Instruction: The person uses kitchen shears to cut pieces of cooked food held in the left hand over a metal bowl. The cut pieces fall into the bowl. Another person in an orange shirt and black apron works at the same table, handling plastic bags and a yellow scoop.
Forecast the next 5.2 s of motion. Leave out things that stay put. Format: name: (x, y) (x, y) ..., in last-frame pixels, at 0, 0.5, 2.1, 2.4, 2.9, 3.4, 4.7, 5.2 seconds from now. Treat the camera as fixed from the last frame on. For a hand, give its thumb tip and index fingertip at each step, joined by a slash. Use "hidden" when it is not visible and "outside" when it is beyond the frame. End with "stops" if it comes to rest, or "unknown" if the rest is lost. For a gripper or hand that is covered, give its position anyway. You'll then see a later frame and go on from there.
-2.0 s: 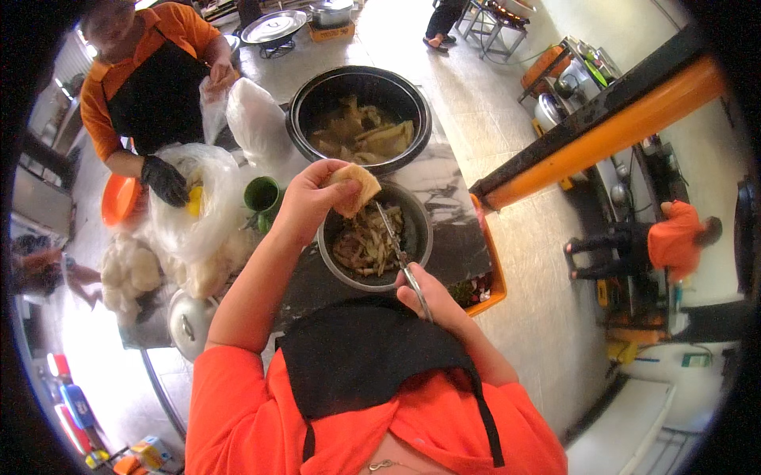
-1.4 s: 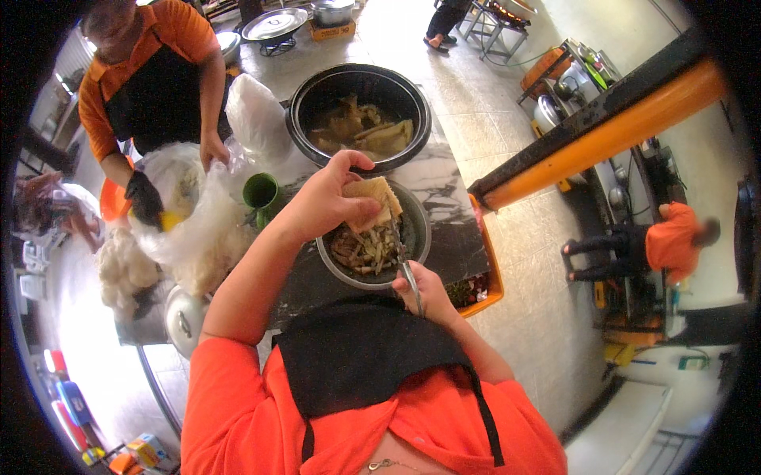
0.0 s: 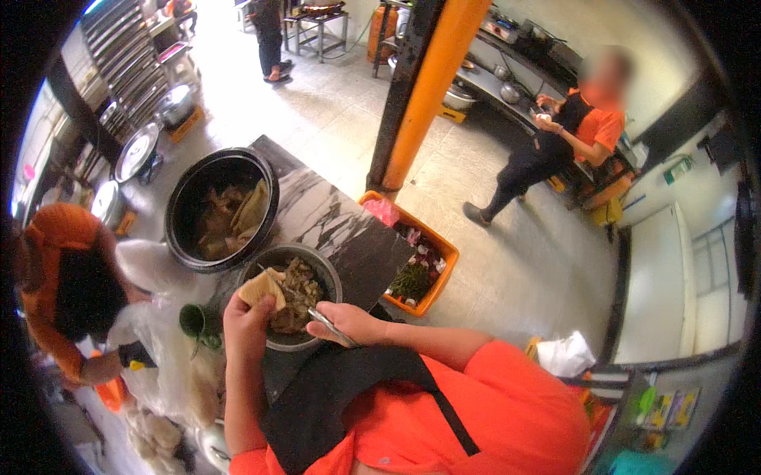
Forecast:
pale piece of cooked meat: (263, 291) (253, 306) (282, 293) (263, 300) (237, 273) (255, 272) (278, 295) (248, 284)
left hand: (269, 297)/(266, 279) (257, 312)/(256, 296) (289, 302)/(287, 291) (271, 302)/(269, 290) (244, 274)/(232, 261) (253, 279)/(245, 264) (285, 303)/(265, 271) (247, 289)/(245, 271)
right hand: (306, 328)/(321, 324) (309, 336)/(320, 334) (323, 337)/(331, 322) (306, 331)/(316, 328) (301, 344)/(321, 324) (303, 337)/(321, 324) (317, 340)/(328, 326) (308, 328)/(321, 326)

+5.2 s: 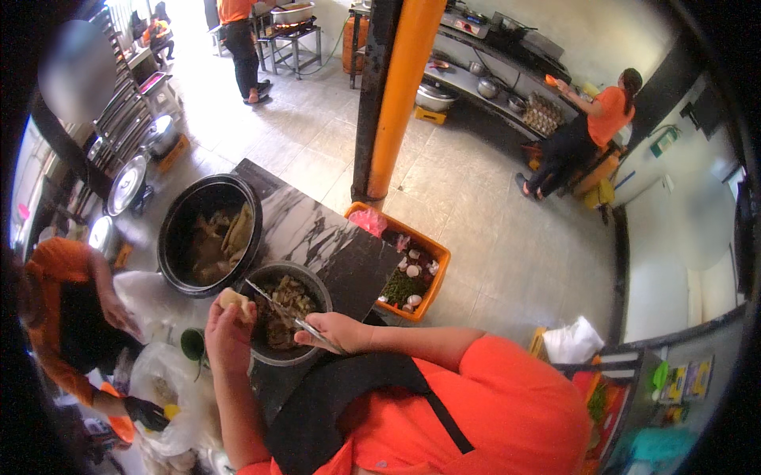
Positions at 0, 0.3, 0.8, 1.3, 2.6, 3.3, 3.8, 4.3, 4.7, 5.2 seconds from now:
pale piece of cooked meat: (234, 304) (218, 289) (237, 289) (239, 295) (229, 294) (246, 292) (251, 295) (263, 308) (269, 316) (240, 294)
left hand: (233, 308)/(230, 292) (219, 294)/(215, 282) (242, 295)/(231, 283) (242, 301)/(233, 287) (223, 297)/(223, 283) (238, 293)/(238, 289) (246, 300)/(243, 297) (260, 310)/(256, 308) (262, 315)/(260, 312) (231, 296)/(231, 289)
right hand: (296, 340)/(311, 337) (300, 351)/(316, 337) (306, 348)/(318, 332) (310, 348)/(325, 332) (308, 344)/(323, 335) (308, 348)/(320, 327) (311, 350)/(325, 329) (313, 350)/(327, 331) (312, 341)/(323, 333) (311, 349)/(324, 329)

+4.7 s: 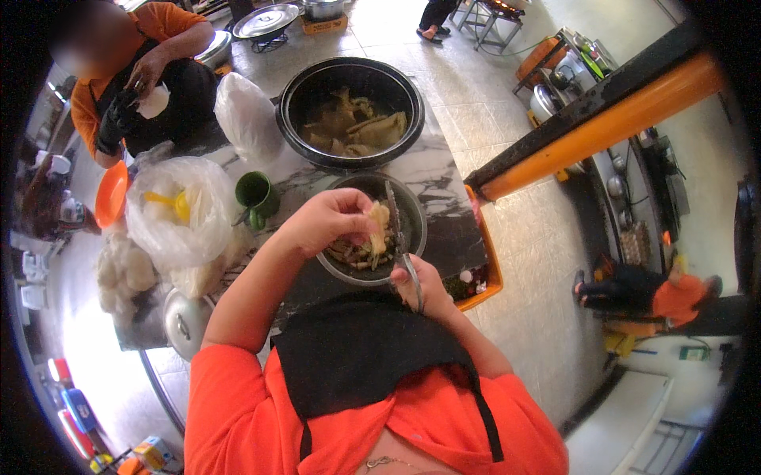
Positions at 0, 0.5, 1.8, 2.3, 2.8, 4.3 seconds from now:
metal kitchen shears: (402, 251) (396, 246) (397, 254) (400, 256) (411, 236) (414, 239)
pale piece of cooked meat: (378, 224) (371, 185) (375, 205) (375, 221) hidden hidden
left hand: (374, 219)/(371, 214) (362, 179)/(364, 173) (369, 212)/(373, 160) (373, 238)/(380, 184) (367, 231)/(371, 222) (351, 122)/(353, 112)
right hand: (389, 274)/(397, 274) (386, 282)/(402, 271) (385, 286)/(404, 277) (394, 272)/(400, 279) (416, 244)/(407, 271) (411, 253)/(410, 277)

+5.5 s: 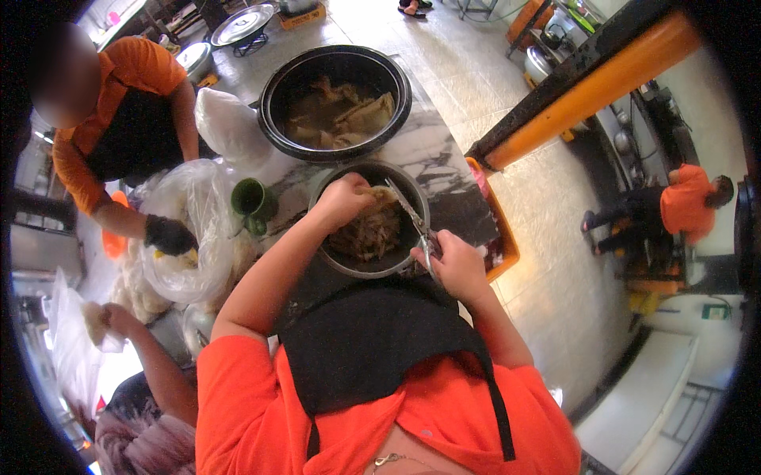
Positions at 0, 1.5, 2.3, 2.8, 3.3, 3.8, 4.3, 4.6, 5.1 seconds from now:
metal kitchen shears: (423, 233) (410, 233) (407, 234) (407, 239) (404, 231) (405, 238) (404, 238) (401, 240) (397, 230)
pale piece of cooked meat: (378, 199) (373, 208) (367, 199) (368, 213) (357, 182) (366, 198) (365, 209) (361, 210) (347, 205)
left hand: (371, 201)/(363, 189) (363, 213)/(369, 199) (364, 198)/(360, 183) (367, 213)/(368, 199) (358, 178)/(349, 169) (368, 195)/(360, 184) (370, 203)/(364, 192) (368, 204)/(363, 194) (348, 196)/(345, 176)
right hand: (414, 252)/(439, 251) (398, 254)/(422, 253) (391, 261)/(419, 252) (394, 263)/(417, 258) (390, 269)/(418, 252) (390, 266)/(418, 255) (394, 264)/(409, 263) (394, 265)/(405, 263) (389, 259)/(406, 260)

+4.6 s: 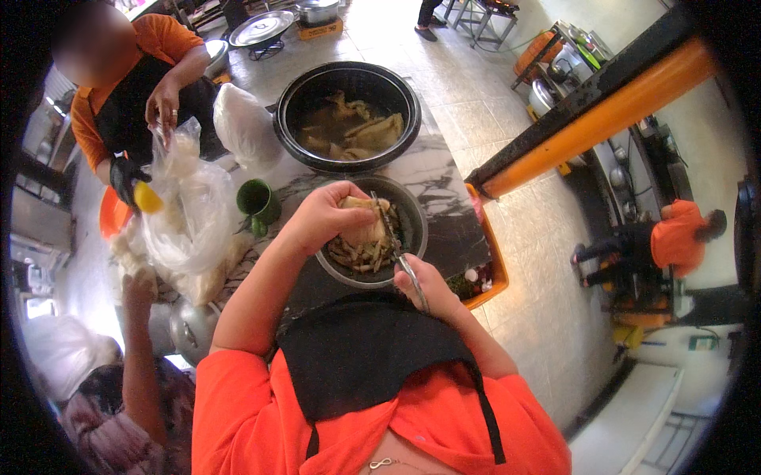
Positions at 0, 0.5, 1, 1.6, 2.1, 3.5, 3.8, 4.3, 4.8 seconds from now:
metal kitchen shears: (400, 254) (396, 244) (399, 246) (401, 249) (398, 259) (413, 249) (420, 250) (413, 245) (410, 250)
pale piece of cooked meat: (365, 221) (352, 215) (363, 198) (375, 221) (369, 219) (370, 234) (369, 216) (379, 211) (380, 230)
left hand: (373, 216)/(368, 206) (354, 206)/(352, 188) (360, 195)/(350, 168) (375, 219)/(365, 185) (374, 226)/(367, 191) (360, 233)/(356, 222) (369, 207)/(367, 205) (378, 194)/(384, 199) (385, 217)/(384, 220)
right hand: (391, 277)/(401, 277) (387, 271)/(402, 274) (382, 285)/(410, 265) (385, 286)/(411, 267) (387, 279)/(408, 270) (411, 269)/(418, 285) (409, 274)/(434, 271) (397, 277)/(425, 264) (397, 279)/(425, 269)

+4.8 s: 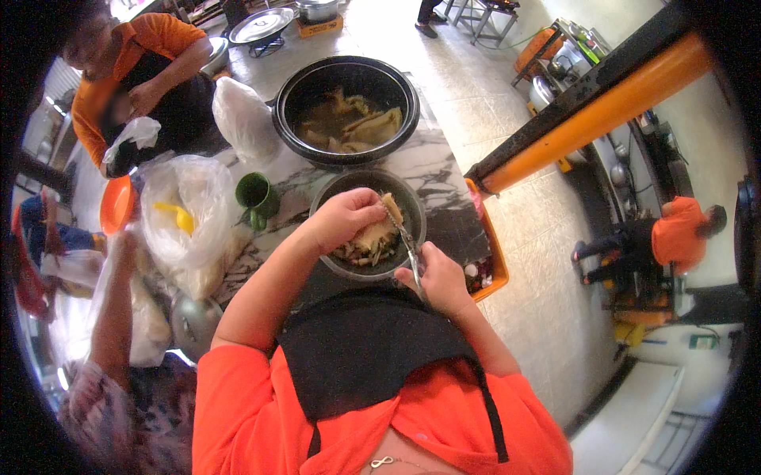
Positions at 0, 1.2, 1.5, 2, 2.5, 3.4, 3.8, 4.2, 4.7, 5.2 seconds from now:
pale piece of cooked meat: (378, 222) (379, 195) (365, 179) (381, 197) (387, 216) (361, 200) (374, 203) (378, 201) (388, 206) (386, 216)
left hand: (384, 208)/(383, 212) (371, 177)/(378, 173) (360, 165)/(360, 163) (381, 182)/(376, 178) (389, 200)/(386, 197) (361, 186)/(362, 181) (374, 183)/(370, 179) (374, 184)/(373, 171) (382, 197)/(382, 189) (382, 214)/(382, 204)
right hand: (395, 271)/(424, 262) (410, 257)/(416, 259) (396, 274)/(404, 263) (395, 266)/(405, 262) (397, 268)/(409, 267) (387, 275)/(399, 271) (389, 276)/(403, 265) (390, 271)/(408, 270) (397, 268)/(408, 261) (393, 269)/(408, 268)

